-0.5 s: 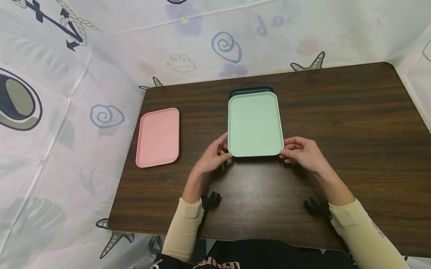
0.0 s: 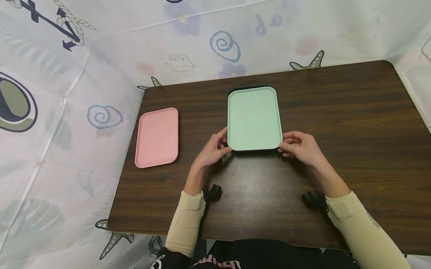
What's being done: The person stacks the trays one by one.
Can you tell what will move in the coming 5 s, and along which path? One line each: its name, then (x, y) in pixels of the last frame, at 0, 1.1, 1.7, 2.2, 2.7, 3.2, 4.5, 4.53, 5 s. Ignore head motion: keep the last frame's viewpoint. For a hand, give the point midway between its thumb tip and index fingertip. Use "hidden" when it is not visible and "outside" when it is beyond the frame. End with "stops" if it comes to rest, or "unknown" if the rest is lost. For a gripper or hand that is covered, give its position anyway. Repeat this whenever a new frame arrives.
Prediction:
mint green tray: (254, 119) (252, 118) (240, 119) stops
pink tray: (157, 137) (157, 137) (157, 137) (157, 137) (157, 137) (157, 137) (165, 145) (166, 144) (189, 136)
left hand: (225, 137) (223, 137) (210, 162) (164, 170) (128, 167) (129, 158) (141, 169) (142, 169) (163, 165)
right hand: (274, 141) (272, 139) (262, 148) (216, 170) (189, 161) (179, 152) (186, 153) (186, 153) (213, 149)

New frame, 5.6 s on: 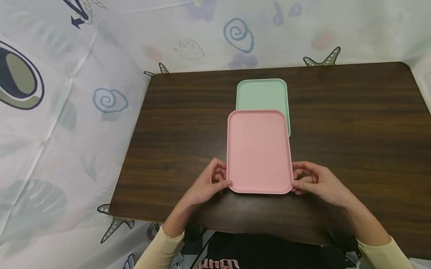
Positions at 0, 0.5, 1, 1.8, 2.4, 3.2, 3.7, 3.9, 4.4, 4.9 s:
pink tray: (259, 151) (265, 161) (265, 154) (264, 139) (263, 128) (264, 115) (264, 111) stops
left hand: (223, 175) (229, 185) (230, 176) (229, 157) (230, 145) (231, 132) (231, 127) stops
right hand: (285, 173) (291, 185) (290, 177) (287, 159) (286, 147) (285, 131) (285, 127) stops

